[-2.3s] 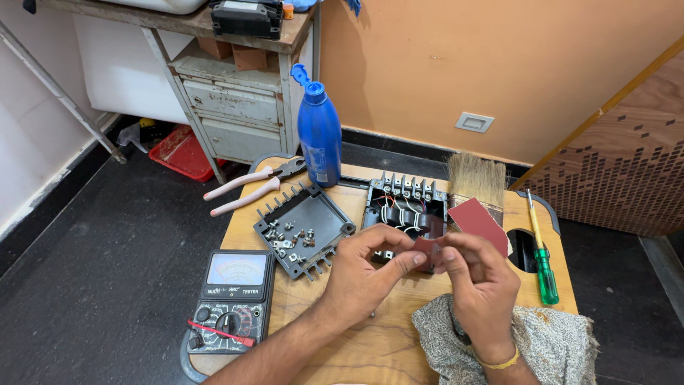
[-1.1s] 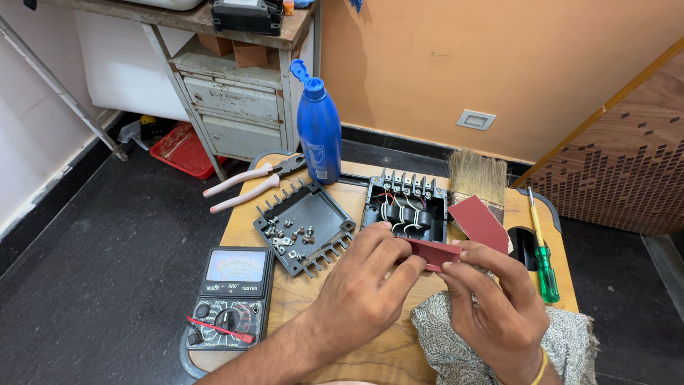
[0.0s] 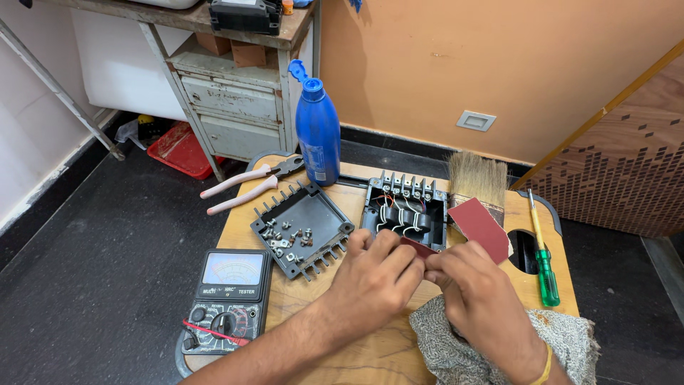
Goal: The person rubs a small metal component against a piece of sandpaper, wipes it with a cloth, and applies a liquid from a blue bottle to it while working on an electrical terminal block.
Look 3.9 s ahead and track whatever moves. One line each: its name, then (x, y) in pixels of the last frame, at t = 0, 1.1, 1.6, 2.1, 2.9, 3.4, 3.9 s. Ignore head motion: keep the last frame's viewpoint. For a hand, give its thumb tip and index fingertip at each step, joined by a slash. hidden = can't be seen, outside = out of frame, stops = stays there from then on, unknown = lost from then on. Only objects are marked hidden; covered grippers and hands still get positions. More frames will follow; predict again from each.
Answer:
small folded red sandpaper piece: (421, 250) (417, 259) (421, 263) (420, 269) (434, 261) (492, 265) (458, 261)
left hand: (411, 279)/(411, 271) (403, 285)/(404, 272) (406, 281)/(408, 265) (393, 284)/(404, 269) (407, 272)/(406, 266) (406, 281)/(401, 261) (352, 281)/(357, 272)
right hand: (441, 277)/(433, 266) (425, 283)/(423, 266) (439, 277)/(428, 263) (427, 277)/(431, 264) (469, 283)/(458, 253) (479, 274)/(466, 265) (453, 275)/(451, 277)

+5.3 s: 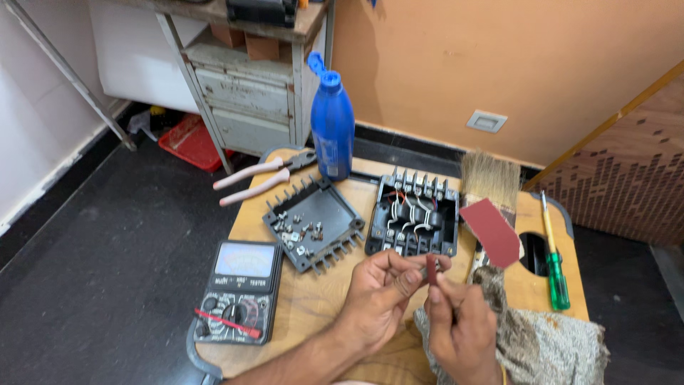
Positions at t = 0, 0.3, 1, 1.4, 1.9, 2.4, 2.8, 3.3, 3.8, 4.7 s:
small folded red sandpaper piece: (432, 271) (440, 254) (443, 253) (427, 271) (441, 238) (434, 252) (448, 256) (445, 244) (465, 234) (441, 254)
small flat metal contact strip: (427, 272) (433, 271) (434, 271) (436, 259) (433, 262) (430, 250) (441, 250) (439, 252) (449, 251) (451, 248)
left hand: (416, 275)/(417, 273) (420, 274)/(418, 275) (424, 274)/(421, 273) (415, 267)/(412, 269) (419, 266)/(416, 267) (413, 250)/(411, 262) (425, 244)/(424, 255) (423, 251)/(427, 261) (431, 247)/(432, 250) (431, 243)/(433, 252)
right hand: (433, 293)/(441, 282) (438, 278)/(445, 274) (440, 277)/(445, 268) (432, 284)/(439, 272) (437, 267)/(442, 258) (432, 271)/(440, 260) (447, 271)/(455, 262) (440, 264)/(450, 256) (460, 256)/(468, 253) (437, 267)/(445, 262)

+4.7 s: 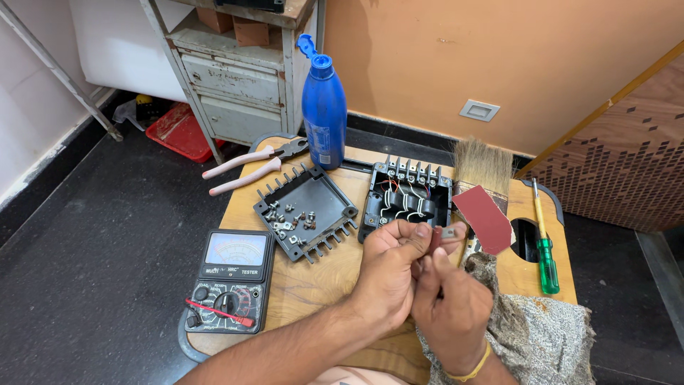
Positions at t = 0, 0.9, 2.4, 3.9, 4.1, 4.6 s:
small folded red sandpaper piece: (435, 241) (442, 223) (457, 234) (442, 243) (458, 227) (443, 247)
left hand: (426, 230)/(427, 239) (423, 222)/(425, 229) (424, 235)/(426, 242) (429, 235)/(432, 242) (428, 240)/(429, 243) (434, 243)/(432, 247)
right hand: (432, 254)/(440, 249) (435, 244)/(443, 239) (446, 252)/(455, 248) (443, 260)/(452, 255) (449, 249)/(459, 245) (442, 263)/(450, 251)

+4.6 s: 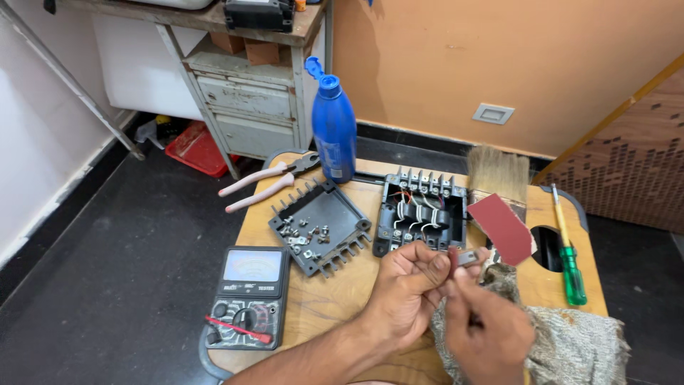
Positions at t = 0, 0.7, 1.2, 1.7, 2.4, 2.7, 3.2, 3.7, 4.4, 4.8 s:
small folded red sandpaper piece: (453, 262) (446, 262) (459, 239) (436, 263) (445, 257) (444, 256) (465, 258) (455, 251) (456, 256) (462, 264)
small flat metal contact strip: (464, 259) (454, 253) (449, 255) (444, 247) (439, 254) (453, 251) (456, 263) (450, 270) (448, 267) (454, 279)
left hand: (444, 258)/(443, 261) (431, 257)/(425, 264) (434, 256)/(430, 261) (425, 249)/(420, 260) (428, 254)/(424, 261) (428, 251)/(427, 258) (435, 258)/(439, 261) (449, 287)/(446, 281) (438, 278)/(445, 272) (430, 268)/(452, 276)
right hand: (453, 278)/(461, 266) (452, 279)/(461, 272) (454, 266)/(464, 257) (435, 278)/(444, 270) (441, 276)/(450, 268) (440, 278)/(450, 270) (467, 287)/(467, 270) (465, 276)/(461, 261) (467, 280)/(460, 272) (475, 279)/(469, 275)

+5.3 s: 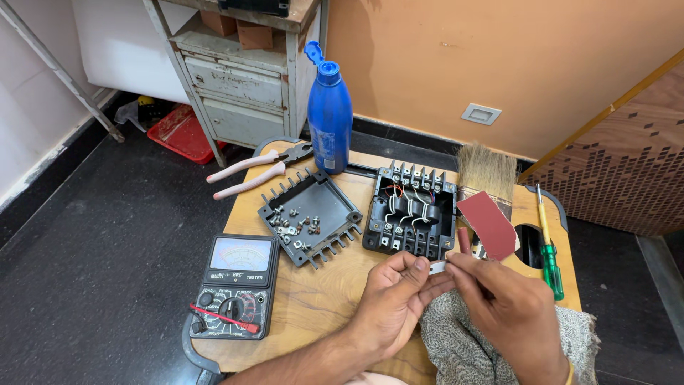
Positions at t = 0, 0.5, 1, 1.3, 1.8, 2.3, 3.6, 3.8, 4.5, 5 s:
small folded red sandpaper piece: (464, 242) (448, 252) (439, 257) (442, 255) (446, 263) (448, 252) (448, 249) (452, 247) (449, 249) (469, 249)
right hand: (452, 271)/(456, 254) (444, 278)/(462, 266) (440, 281)/(448, 272) (446, 279)/(450, 272) (451, 282)/(456, 277) (450, 279)/(454, 276) (444, 274)/(452, 270) (449, 270)/(455, 266) (445, 270)/(451, 269) (488, 268)/(478, 261)

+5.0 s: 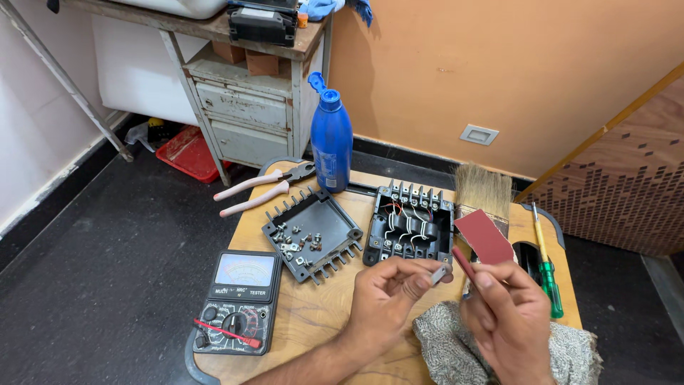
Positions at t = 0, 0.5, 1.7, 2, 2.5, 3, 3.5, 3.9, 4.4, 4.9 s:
small folded red sandpaper piece: (464, 264) (455, 292) (448, 259) (446, 262) (432, 283) (455, 260) (441, 263) (438, 262) (449, 247) (440, 262)
small flat metal contact strip: (438, 275) (444, 288) (434, 286) (432, 286) (419, 298) (438, 280) (430, 280) (430, 275) (431, 268) (429, 273)
left hand: (426, 280)/(430, 278) (438, 302)/(442, 284) (430, 287)/(423, 286) (429, 285)/(423, 286) (426, 286)/(415, 287) (416, 281)/(422, 284) (421, 279)/(420, 280) (421, 272)/(422, 275) (415, 267)/(417, 275) (421, 270)/(418, 277)
right hand: (483, 282)/(473, 276) (460, 313)/(467, 311) (444, 284)/(451, 288) (440, 286)/(445, 291) (433, 301)/(441, 307) (450, 284)/(458, 292) (438, 285)/(444, 289) (433, 288)/(440, 289) (441, 273)/(447, 281) (439, 282)/(446, 285)

